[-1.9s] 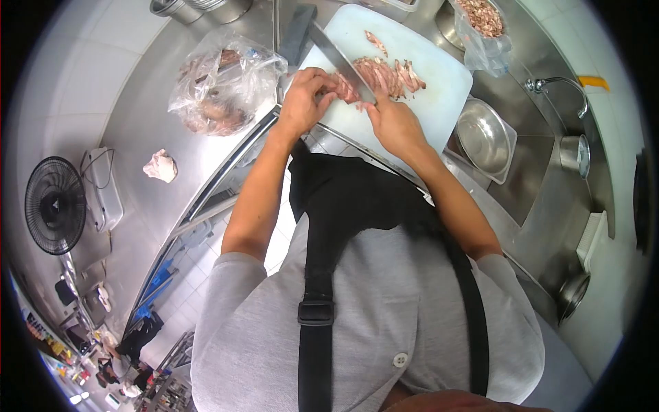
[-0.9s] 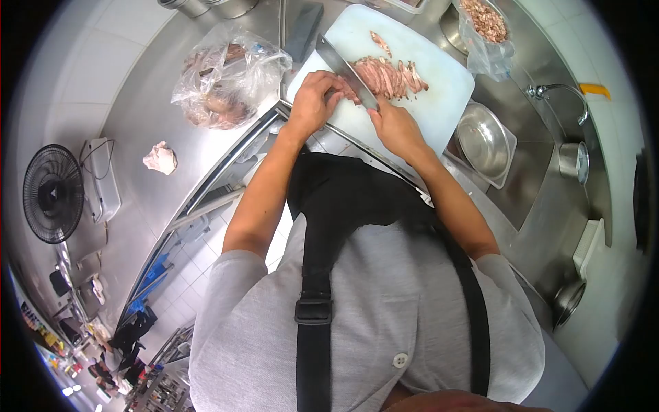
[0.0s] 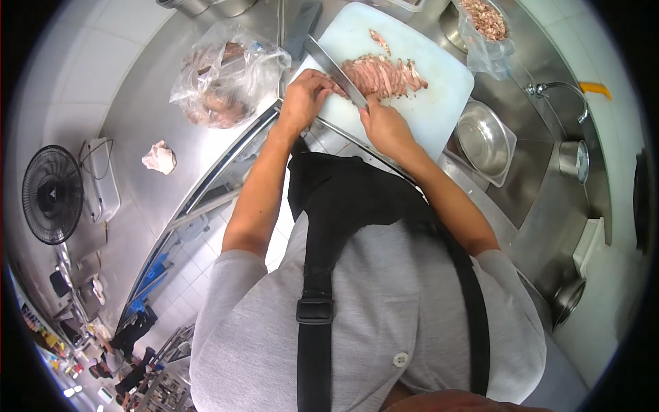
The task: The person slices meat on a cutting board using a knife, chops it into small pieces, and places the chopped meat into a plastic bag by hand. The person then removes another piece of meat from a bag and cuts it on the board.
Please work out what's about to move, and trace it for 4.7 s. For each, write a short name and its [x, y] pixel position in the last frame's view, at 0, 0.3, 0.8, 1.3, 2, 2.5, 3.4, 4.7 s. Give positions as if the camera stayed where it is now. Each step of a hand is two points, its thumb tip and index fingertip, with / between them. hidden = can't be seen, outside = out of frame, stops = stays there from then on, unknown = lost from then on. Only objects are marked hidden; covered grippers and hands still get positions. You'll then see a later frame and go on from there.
cleaver with wooden handle: [343, 79] [344, 71] [340, 73] [335, 74] [351, 79] [336, 89] [412, 75] [425, 73]
left hand: [328, 93]/[328, 87] [321, 92]/[321, 86] [317, 93]/[318, 89] [315, 94]/[316, 90] [311, 96]/[309, 91] [318, 98]/[314, 90] [325, 79]/[320, 77] [304, 204]/[304, 207]
right hand: [361, 111]/[371, 110] [365, 106]/[374, 104] [360, 107]/[369, 105] [357, 109]/[366, 105] [366, 108]/[375, 107] [353, 117]/[361, 115] [427, 105]/[427, 88] [314, 205]/[306, 200]

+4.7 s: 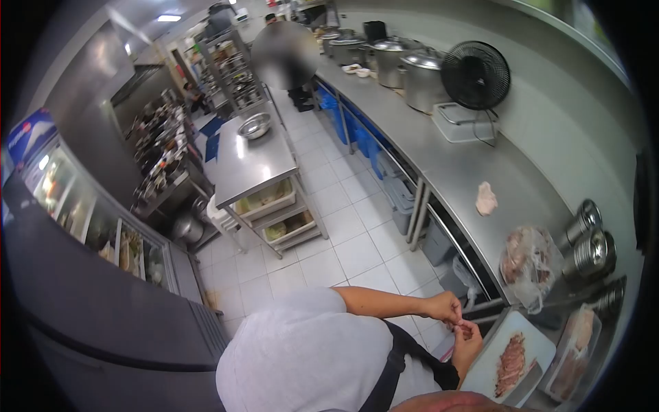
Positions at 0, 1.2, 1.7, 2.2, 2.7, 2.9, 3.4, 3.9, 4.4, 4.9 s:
cleaver with wooden handle: [523, 387] [523, 387] [523, 387] [523, 387] [521, 395] [520, 395] [523, 381] [521, 382] [517, 403] [520, 393]
sliced pink meat: [510, 365] [510, 365] [510, 365] [510, 365] [510, 365] [516, 370] [514, 374] [512, 377] [513, 383] [508, 386]
left hand: [459, 322]/[455, 322] [187, 251]/[194, 249] [248, 375]/[250, 376] [345, 231]/[342, 229] [502, 355]/[537, 337] [496, 368]/[534, 349] [499, 378]/[536, 358] [494, 390]/[527, 362] [499, 388]/[529, 378] [486, 390]/[525, 380]

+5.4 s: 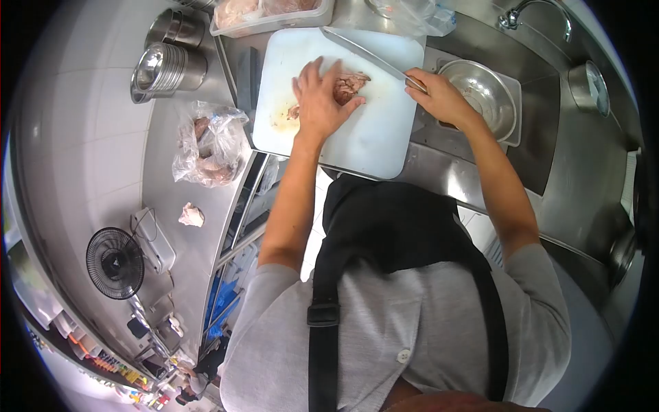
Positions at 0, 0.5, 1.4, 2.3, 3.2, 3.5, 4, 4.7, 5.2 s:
cleaver with wooden handle: [373, 59] [380, 75] [368, 68] [351, 69] [344, 79] [345, 83] [339, 79] [332, 86] [338, 84]
sliced pink meat: [345, 87] [343, 73] [343, 86] [336, 96] [337, 94] [338, 94] [335, 97] [334, 102] [330, 102]
left hand: [359, 97]/[340, 64] [358, 75]/[346, 68] [349, 81]/[341, 80] [337, 86]/[337, 80] [344, 101]/[331, 80] [347, 102]/[327, 78] [343, 112]/[320, 80] [345, 120]/[316, 89] [338, 115]/[311, 90]
right hand: [408, 90]/[407, 80] [399, 106]/[403, 94] [391, 96]/[401, 92] [375, 97]/[387, 92] [369, 103]/[381, 98] [371, 108]/[381, 102] [368, 108]/[380, 103] [364, 118]/[376, 112] [368, 113]/[380, 107]

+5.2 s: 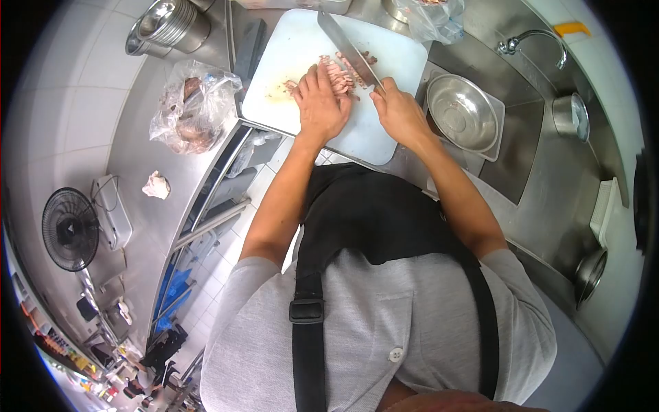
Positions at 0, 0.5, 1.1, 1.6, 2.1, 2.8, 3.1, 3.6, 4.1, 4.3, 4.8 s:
cleaver with wooden handle: [355, 58] [360, 63] [362, 76] [362, 79] [351, 77] [360, 82] [360, 79] [362, 72] [356, 84] [339, 74] [352, 83]
sliced pink meat: [337, 78] [340, 80] [342, 84] [343, 84] [341, 87] [333, 89] [338, 86] [334, 86] [335, 88] stops
left hand: [340, 94]/[320, 64] [351, 89]/[332, 56] [336, 79]/[334, 74] [338, 79]/[336, 74] [337, 80]/[334, 75] [324, 62]/[324, 61] [353, 92]/[331, 65] [331, 85]/[325, 72] [330, 86]/[327, 76] [330, 85]/[328, 75] [323, 83]/[322, 78]
right hand: [373, 94]/[384, 93] [376, 96]/[386, 94] [387, 116]/[397, 111] [392, 121]/[401, 118] [373, 116]/[383, 111] [379, 116]/[388, 113] [380, 118]/[389, 113] [381, 102]/[391, 100] [380, 117]/[389, 112] [360, 106]/[368, 101] [375, 115]/[385, 113]

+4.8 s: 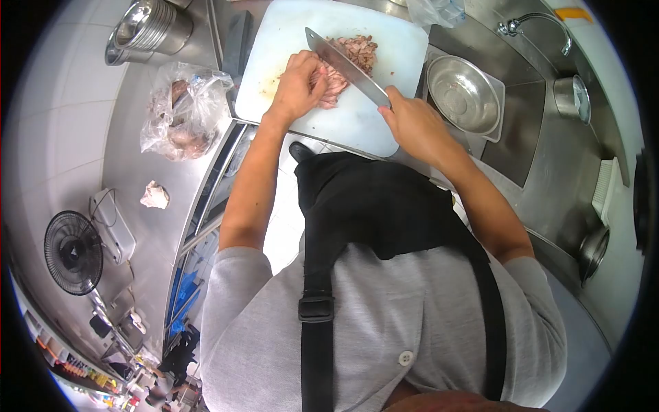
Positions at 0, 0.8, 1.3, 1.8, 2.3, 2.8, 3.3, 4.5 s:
cleaver with wooden handle: [355, 75] [352, 73] [333, 64] [341, 80] [352, 71] [334, 41] [345, 52] [341, 86]
sliced pink meat: [332, 83] [329, 84] [327, 87] [327, 88] [322, 89] [318, 86] [322, 86] [325, 91]
left hand: [322, 75]/[320, 70] [322, 81]/[318, 76] [320, 83]/[315, 76] [318, 86]/[313, 79] [315, 89]/[311, 80] [291, 85]/[286, 77] [315, 52]/[307, 48] [320, 94]/[315, 85]
right hand: [383, 109]/[392, 105] [376, 109]/[389, 105] [355, 93]/[363, 87] [368, 116]/[379, 108] [373, 101]/[382, 94] [351, 81]/[362, 76] [359, 81]/[370, 74] [369, 118]/[380, 114]

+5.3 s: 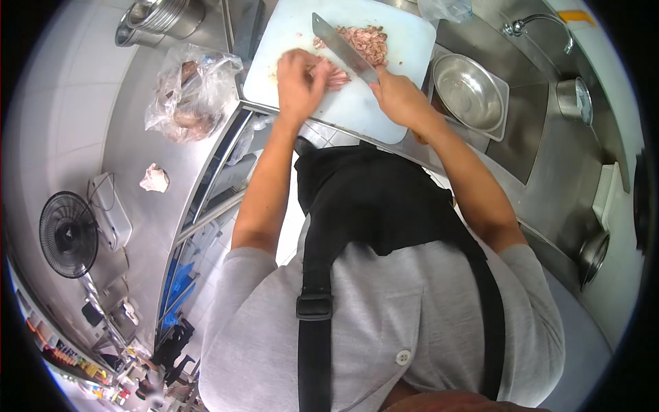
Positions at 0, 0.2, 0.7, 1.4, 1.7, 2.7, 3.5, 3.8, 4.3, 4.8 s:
cleaver with wooden handle: [351, 56] [348, 46] [342, 53] [354, 69] [352, 71] [349, 72] [358, 66] [351, 65] [334, 68] [344, 60]
left hand: [328, 68]/[315, 61] [299, 51]/[296, 49] [296, 51]/[292, 50] [326, 78]/[319, 70] [327, 80]/[321, 70] [329, 84]/[323, 74] [302, 51]/[304, 48] [320, 76]/[313, 68] [319, 81]/[314, 74] [333, 77]/[318, 66]
right hand: [371, 86]/[379, 81] [371, 78]/[379, 74] [368, 79]/[374, 77] [384, 96]/[389, 91] [386, 98]/[389, 92] [381, 97]/[386, 91] [380, 90]/[386, 80] [380, 91]/[385, 87] [361, 98]/[368, 90] [368, 84]/[373, 75]

